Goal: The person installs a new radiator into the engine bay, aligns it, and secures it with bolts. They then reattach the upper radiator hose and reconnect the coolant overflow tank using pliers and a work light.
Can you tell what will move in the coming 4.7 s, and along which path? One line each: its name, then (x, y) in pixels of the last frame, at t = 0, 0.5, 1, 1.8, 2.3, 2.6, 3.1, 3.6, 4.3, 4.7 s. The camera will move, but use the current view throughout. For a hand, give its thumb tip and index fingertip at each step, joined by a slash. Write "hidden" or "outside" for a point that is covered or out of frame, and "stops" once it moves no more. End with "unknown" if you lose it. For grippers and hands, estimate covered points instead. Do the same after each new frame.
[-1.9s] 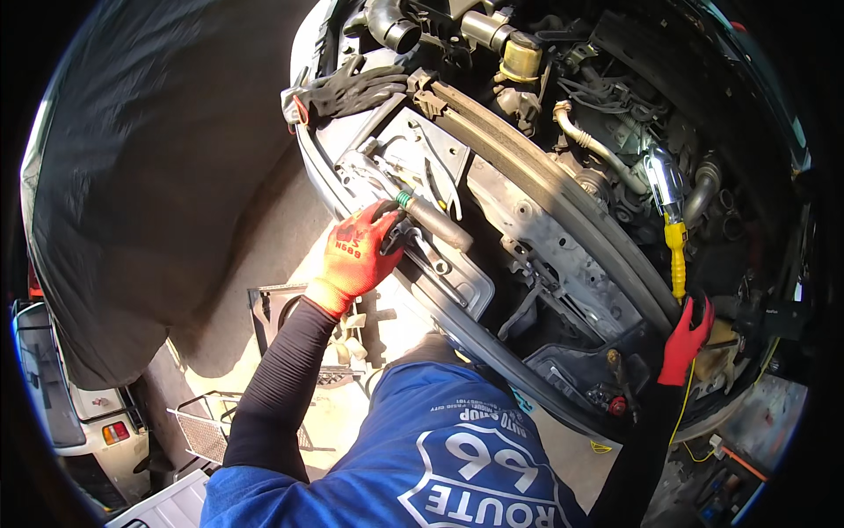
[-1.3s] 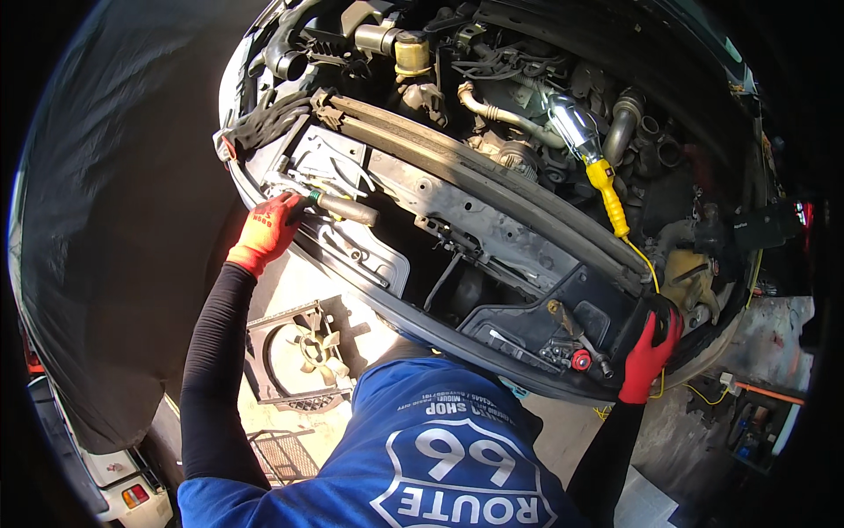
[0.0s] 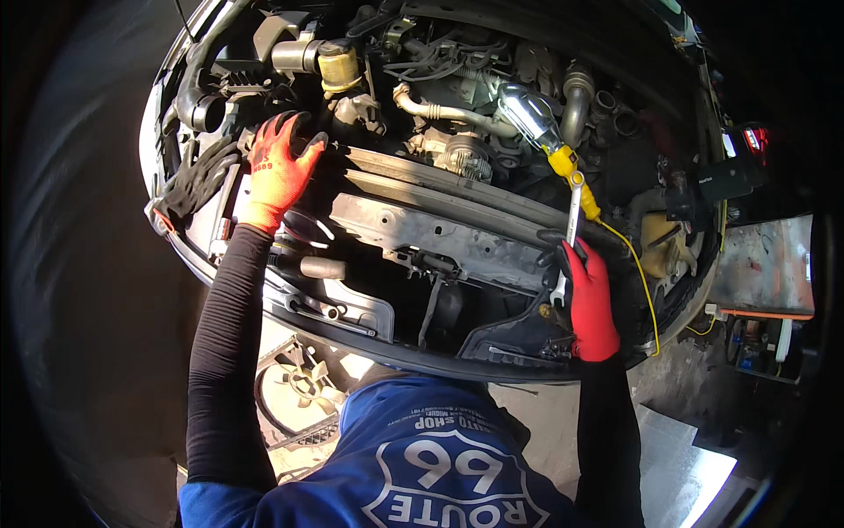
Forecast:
silver combination wrench: (568, 239) (512, 198) (533, 234) (361, 225) (370, 217) (364, 225) (455, 221) (579, 183) (507, 206) (509, 178)
left hand: (321, 144)/(303, 116) (433, 249)/(422, 222) (446, 259)/(441, 226) (335, 249)/(335, 221) (343, 246)/(339, 219) (360, 239)/(362, 207) (405, 227)/(411, 154) (341, 127)/(325, 105) (327, 137)/(318, 111) (338, 132)/(326, 111)
right hand: (559, 258)/(559, 236) (514, 217)/(519, 195) (537, 256)/(544, 229) (399, 248)/(387, 222) (390, 253)/(374, 218) (412, 232)/(403, 191) (473, 239)/(471, 219) (578, 197)/(583, 173) (514, 203)/(503, 187) (512, 187)/(508, 177)

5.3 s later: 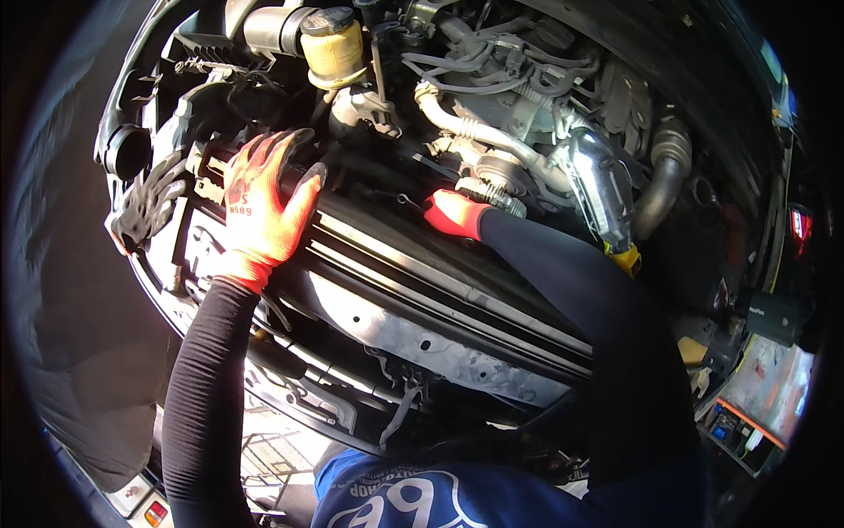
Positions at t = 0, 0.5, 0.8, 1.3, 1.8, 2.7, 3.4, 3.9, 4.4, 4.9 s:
silver combination wrench: (419, 206) (381, 152) (383, 159) (386, 169) (387, 170) (390, 172) (388, 177) (386, 181) (387, 154) hidden
left hand: (315, 175)/(301, 133) (310, 196)/(290, 145) (306, 199)/(289, 146) (297, 206)/(284, 151) (299, 205)/(285, 151) (303, 206)/(286, 152) (308, 201)/(292, 148) (303, 201)/(287, 148) stops
right hand: (428, 220)/(431, 218) (382, 162)/(388, 168) (370, 161)/(375, 164) (388, 168)/(391, 169) (377, 166)/(381, 169) (391, 171)/(391, 170) (375, 161)/(380, 162) (380, 159)/(385, 164) (381, 165)/(387, 169) (377, 160)/(383, 163)

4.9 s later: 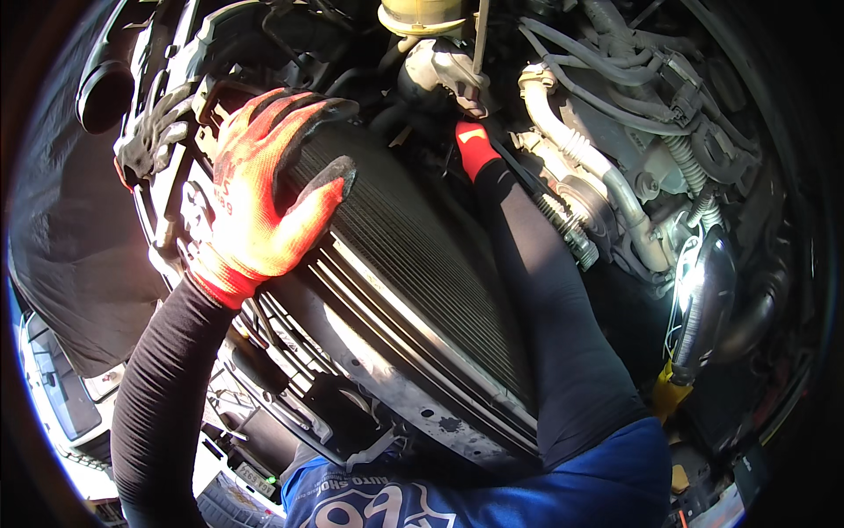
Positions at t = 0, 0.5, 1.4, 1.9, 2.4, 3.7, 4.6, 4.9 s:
silver combination wrench: hidden hidden hidden (451, 128) (450, 108) hidden hidden hidden
long black metal bumper beam: (765, 106) (765, 106) (765, 106) (765, 106) (765, 106) (765, 106) (765, 106) (752, 130)
left hand: (326, 189)/(319, 105) (324, 188)/(321, 105) (325, 189)/(318, 107) (327, 183)/(319, 107) (362, 150)/(353, 93) (192, 353)/(182, 304) unknown
right hand: (449, 129)/(455, 134) (447, 136)/(453, 138) (436, 128)/(443, 128) (437, 147)/(444, 147) (463, 174)/(488, 156) unknown

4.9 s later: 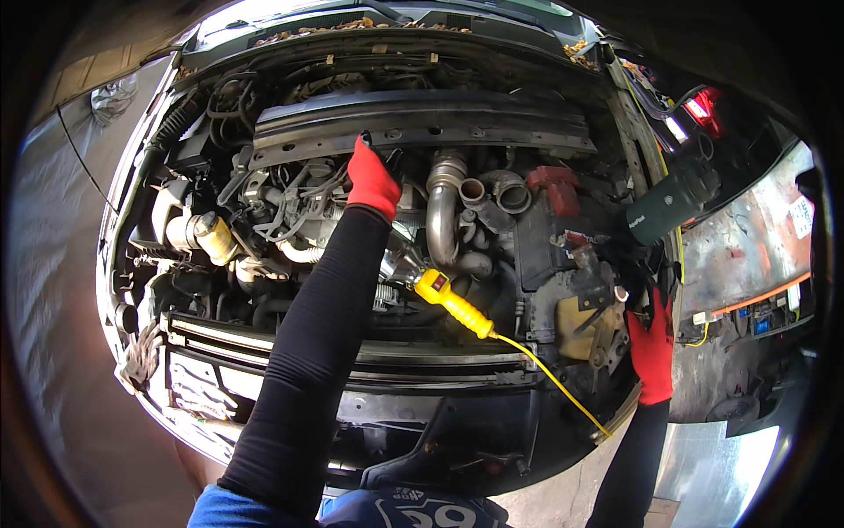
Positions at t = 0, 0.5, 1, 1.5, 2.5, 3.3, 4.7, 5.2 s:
long black metal bumper beam: (419, 125) (420, 122) (378, 95) (327, 230) (272, 274) (241, 289) (271, 276) (278, 267)
dark cloth rag: (630, 264) (624, 266) (675, 255) (516, 223) (306, 253) (509, 181) (201, 282) (209, 284)
left hand: (360, 130)/(375, 130) (387, 122)/(399, 124) (306, 146)/(313, 127) (297, 339)/(259, 309) (255, 395)/(210, 362) (214, 419)/(188, 381) (249, 399)/(202, 389) (248, 410)/(204, 396)
right hand: (635, 318)/(656, 288) (623, 292)/(627, 268) (696, 298)/(705, 280) (525, 254)/(531, 220) (335, 276)/(330, 246) (497, 187)/(520, 148) (206, 338)/(206, 316) (200, 355)/(198, 336)

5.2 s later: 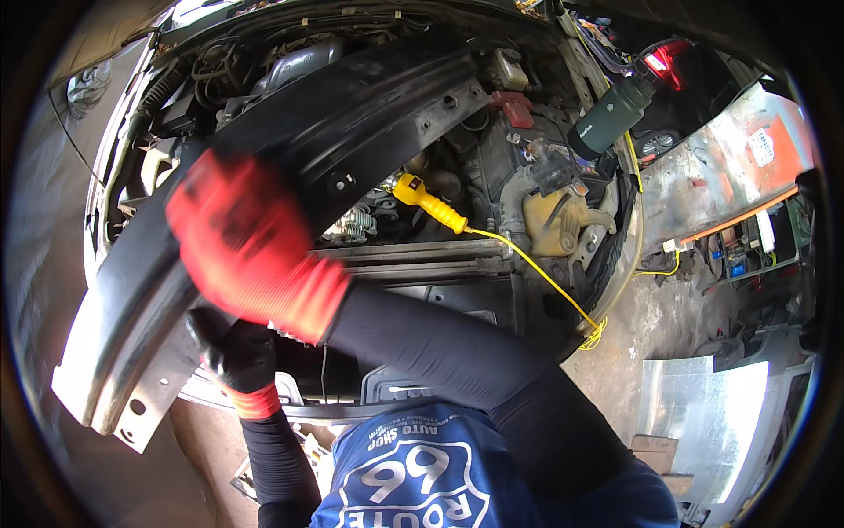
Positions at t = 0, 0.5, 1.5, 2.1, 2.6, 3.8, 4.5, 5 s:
long black metal bumper beam: (277, 165) (253, 208) (241, 209) (209, 148) (306, 49) (353, 59) stops
dark cloth rag: (224, 161) (367, 72) (294, 139) (466, 111) (639, 199) (575, 169) (574, 150) (579, 163)
left hand: (244, 316)/(202, 301) (255, 307)/(250, 277) (280, 290)/(234, 264) (196, 262)/(157, 229) (239, 72)/(258, 67) (369, 199)/(359, 161) (465, 252)/(465, 183) (558, 170)/(560, 144)
right hand: (212, 215)/(213, 196) (350, 78)/(353, 59) (308, 161)/(295, 133) (474, 108)/(473, 88) (655, 206)/(653, 194) (581, 202)/(598, 179) (598, 171)/(608, 154) (608, 184)/(622, 172)

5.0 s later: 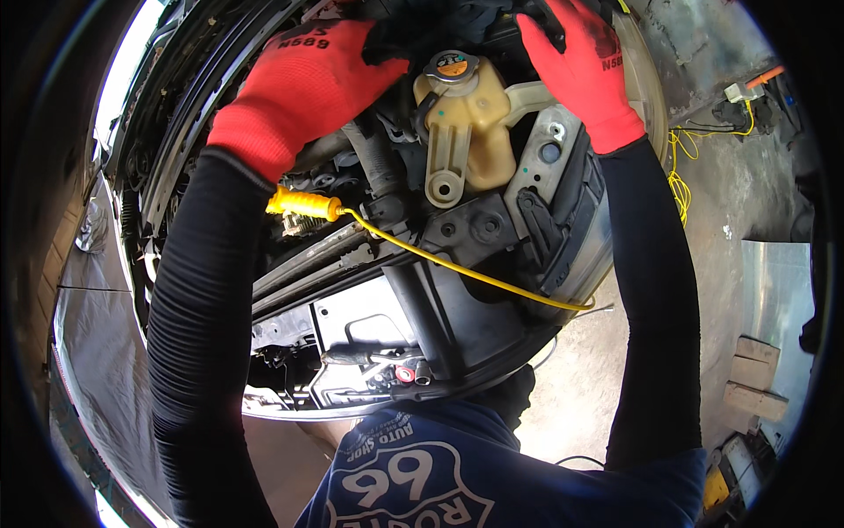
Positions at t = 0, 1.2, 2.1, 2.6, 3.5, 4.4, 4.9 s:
dark cloth rag: (442, 22) hidden (403, 14) stops
left hand: (381, 68)/(365, 28) (278, 107)/(283, 84) (239, 328)/(196, 302) (259, 368)/(241, 351) (267, 320)/(243, 299) (270, 156)/(250, 123) (325, 88)/(325, 76)
right hand: (528, 22)/outside (542, 33)/outside (550, 20)/outside (530, 121)/(544, 72) (613, 160)/(643, 135) (493, 149)/(531, 103) (405, 85)/(411, 37)

